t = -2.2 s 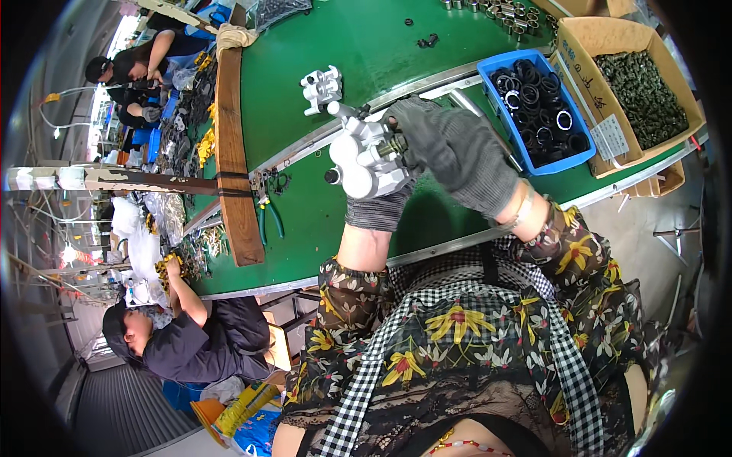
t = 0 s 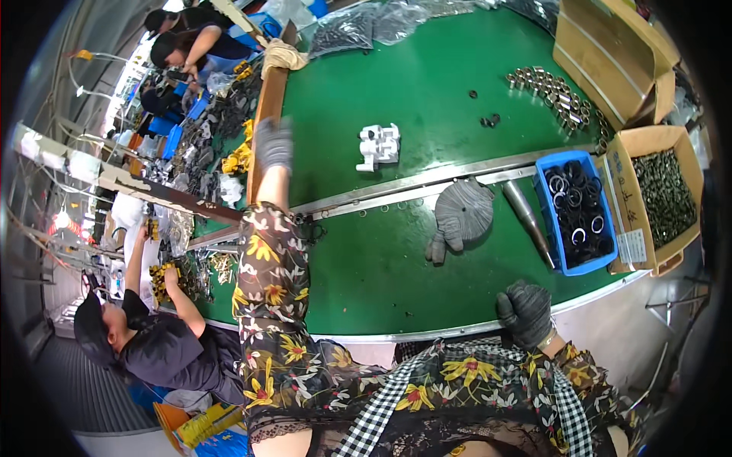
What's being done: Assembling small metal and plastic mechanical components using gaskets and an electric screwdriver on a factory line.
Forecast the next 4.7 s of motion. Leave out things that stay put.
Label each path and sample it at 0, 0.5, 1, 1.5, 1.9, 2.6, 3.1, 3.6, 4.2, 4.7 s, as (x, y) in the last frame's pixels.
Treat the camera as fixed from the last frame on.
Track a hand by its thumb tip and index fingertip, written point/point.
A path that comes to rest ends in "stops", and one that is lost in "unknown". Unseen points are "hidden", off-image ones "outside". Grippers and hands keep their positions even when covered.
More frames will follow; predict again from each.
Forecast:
silver brake caliper body: (379, 146) (378, 143) (478, 231) (462, 251) (463, 251) (502, 248) (464, 236) (464, 229) (456, 210) (454, 213)
black rubber seal ring: hidden hidden hidden hidden hidden hidden (504, 231) (487, 237) (481, 238) hidden
left hand: (288, 119)/(276, 121) (363, 150)/(369, 148) (451, 236)/(469, 231) (441, 250)/(455, 254) (443, 254)/(453, 252) (451, 234)/(476, 236) (474, 249)/(471, 223) (478, 245)/(474, 217) (469, 221)/(464, 204) (472, 228)/(470, 215)
right hand: (502, 295)/(511, 297) (492, 296)/(503, 298) (587, 185)/(587, 168) (554, 197)/(550, 181) (560, 186)/(560, 180) (522, 215)/(510, 215) (508, 239)/(512, 232) (493, 255)/(502, 242) (488, 254)/(496, 244) (487, 244)/(484, 229)

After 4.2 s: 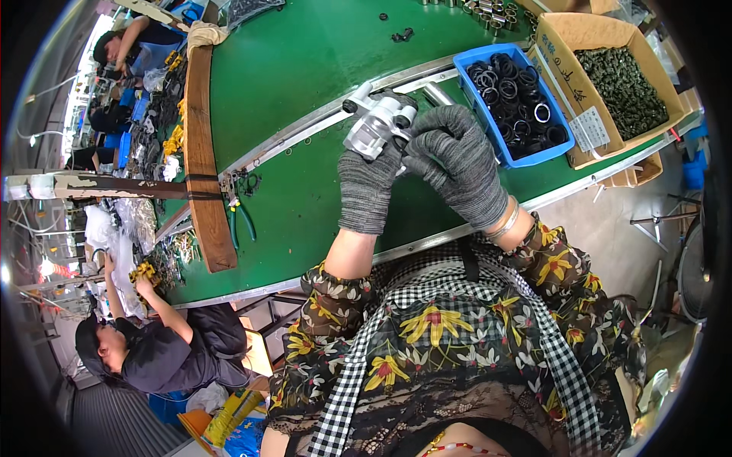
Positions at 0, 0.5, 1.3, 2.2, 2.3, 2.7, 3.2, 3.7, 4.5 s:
silver brake caliper body: (375, 123) (370, 126) (376, 116) (380, 112) (379, 114) (375, 114) (395, 139) (418, 166) (402, 167)
left hand: (393, 133)/(386, 118) (395, 138)/(394, 128) (400, 128)/(377, 94) (395, 116)/(386, 104) (403, 120)/(394, 112) (393, 118)/(385, 110) (392, 141)/(389, 124) (450, 186)/(393, 154) (440, 196)/(388, 157)
right hand: (414, 162)/(419, 146) (410, 150)/(401, 132) (416, 149)/(410, 130) (405, 126)/(427, 123) (404, 131)/(425, 127) (410, 138)/(425, 123) (426, 141)/(436, 123) (420, 165)/(416, 138) (421, 177)/(412, 146)

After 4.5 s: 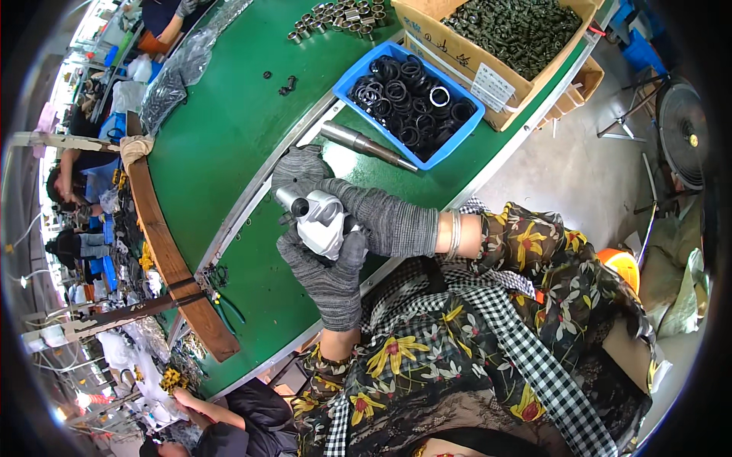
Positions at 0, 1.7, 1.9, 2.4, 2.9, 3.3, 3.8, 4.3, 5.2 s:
silver brake caliper body: (319, 222) (325, 215) (321, 205) (313, 206) (314, 204) (322, 201) (338, 208) (329, 210) (306, 192)
black rubber seal ring: hidden (348, 165) (299, 203) (308, 218) hidden hidden hidden hidden hidden
left hand: (361, 233)/(307, 216) (337, 216)/(320, 192) (341, 211)/(327, 196) (314, 206)/(310, 194) (320, 204)/(297, 185) (325, 206)/(310, 194) (356, 214)/(312, 190) (349, 216)/(294, 191) (341, 202)/(294, 183)
right hand: (329, 230)/(316, 201) (345, 151)/(345, 145) (316, 199)/(315, 186) (325, 229)/(321, 214) (322, 215)/(320, 201) (316, 208)/(318, 187) (334, 188)/(328, 181) (325, 191)/(319, 183) (364, 20)/(362, 8)

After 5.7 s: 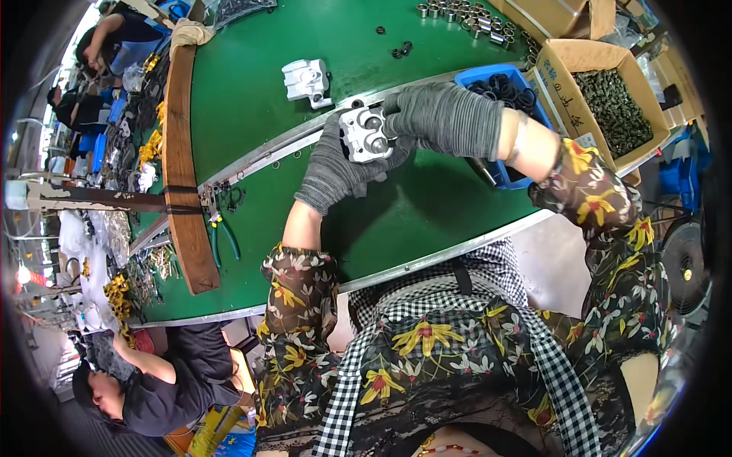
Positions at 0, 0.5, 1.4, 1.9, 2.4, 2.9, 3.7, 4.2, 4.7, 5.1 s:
silver brake caliper body: (366, 134) (356, 136) (351, 131) (355, 127) (364, 128) (360, 127) (355, 137) (355, 129) (357, 133) (345, 133)
tapered steel rod: (483, 170) (483, 170) (483, 170) (483, 170) (453, 134) (417, 97) (336, 141) (346, 127) (349, 122) (333, 120)
pair of steel pistons: (389, 118) (365, 131) (360, 128) (365, 125) (371, 122) (368, 123) hidden hidden hidden hidden
left hand: (390, 160)/(360, 117) (389, 156)/(357, 118) (379, 149)/(351, 124) (382, 155)/(355, 123) (378, 162)/(360, 130) (343, 115)/(368, 119) (393, 154)/(360, 127) (384, 149)/(353, 113) (381, 135)/(362, 123) (343, 122)/(350, 125)
right hand: (400, 134)/(388, 127) (393, 136)/(376, 137) (371, 136)/(364, 121) (386, 136)/(374, 136) (422, 109)/(422, 98) (418, 22)/(415, 32) (324, 92)/(330, 110) (345, 74)/(347, 105) (343, 67)/(347, 103) (332, 54)/(333, 90)

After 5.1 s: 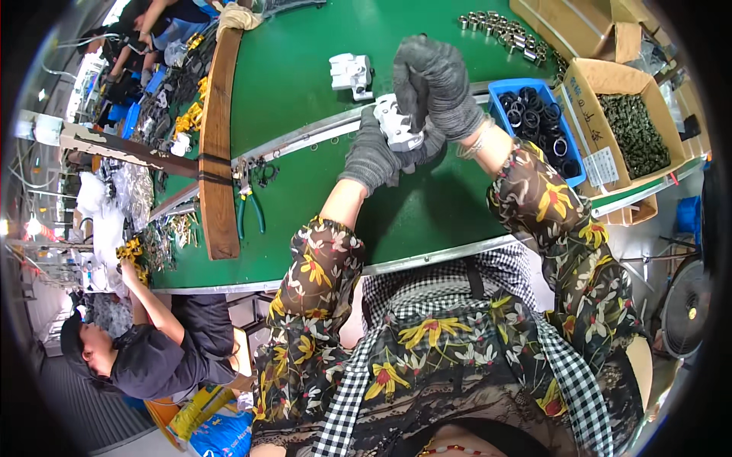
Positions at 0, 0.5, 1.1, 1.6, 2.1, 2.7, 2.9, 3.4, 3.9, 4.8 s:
silver brake caliper body: (398, 123) (414, 122) (414, 132) (413, 128) (430, 123) (411, 125) (397, 127) (393, 132) stops
tapered steel rod: (408, 95) (422, 78) (402, 91) (414, 90) (452, 124) (478, 149) stops
left hand: (399, 112)/(403, 118) (392, 104)/(419, 120) (399, 103)/(427, 125) (419, 112)/(425, 131) (401, 147)/(418, 95) (416, 131)/(411, 118) (406, 136)/(389, 120) (413, 147)/(388, 122) (414, 146)/(392, 123) (411, 150)/(387, 126)
right hand: (414, 40)/(407, 73) (406, 25)/(401, 56) (386, 45)/(388, 70) (395, 51)/(394, 65) (457, 98)/(462, 89) (648, 126)/(649, 123) (636, 138)/(637, 133) (634, 159)/(633, 147) (631, 165)/(626, 148) (637, 156)/(637, 150)

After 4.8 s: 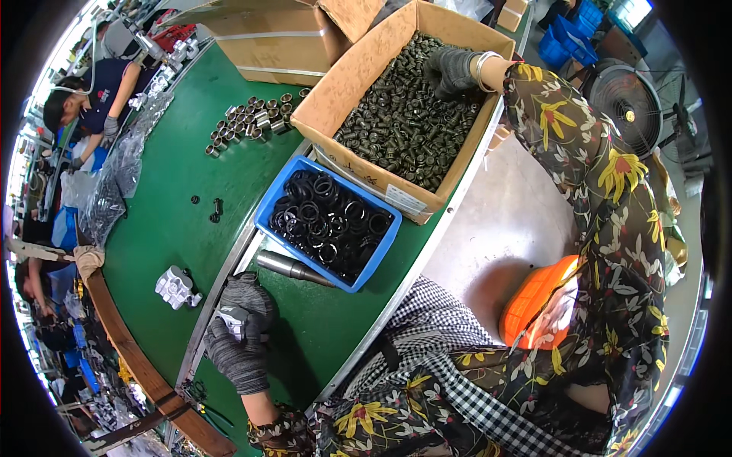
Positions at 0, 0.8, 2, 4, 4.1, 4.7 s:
silver brake caliper body: (234, 321) (233, 327) (231, 340) (225, 365) (221, 364) (226, 355)
dark metal bolt: hidden hidden (252, 328) (242, 340) (232, 346) (235, 339)
left hand: (251, 322)/(223, 319) (251, 326)/(220, 326) (213, 351)/(210, 329) (248, 367)/(221, 363) (244, 366)/(219, 361) (251, 357)/(223, 352)
right hand: (443, 93)/(439, 85) (420, 116)/(414, 99) (258, 330)/(248, 314) (262, 349)/(236, 337) (256, 342)/(224, 331) (241, 341)/(237, 325)

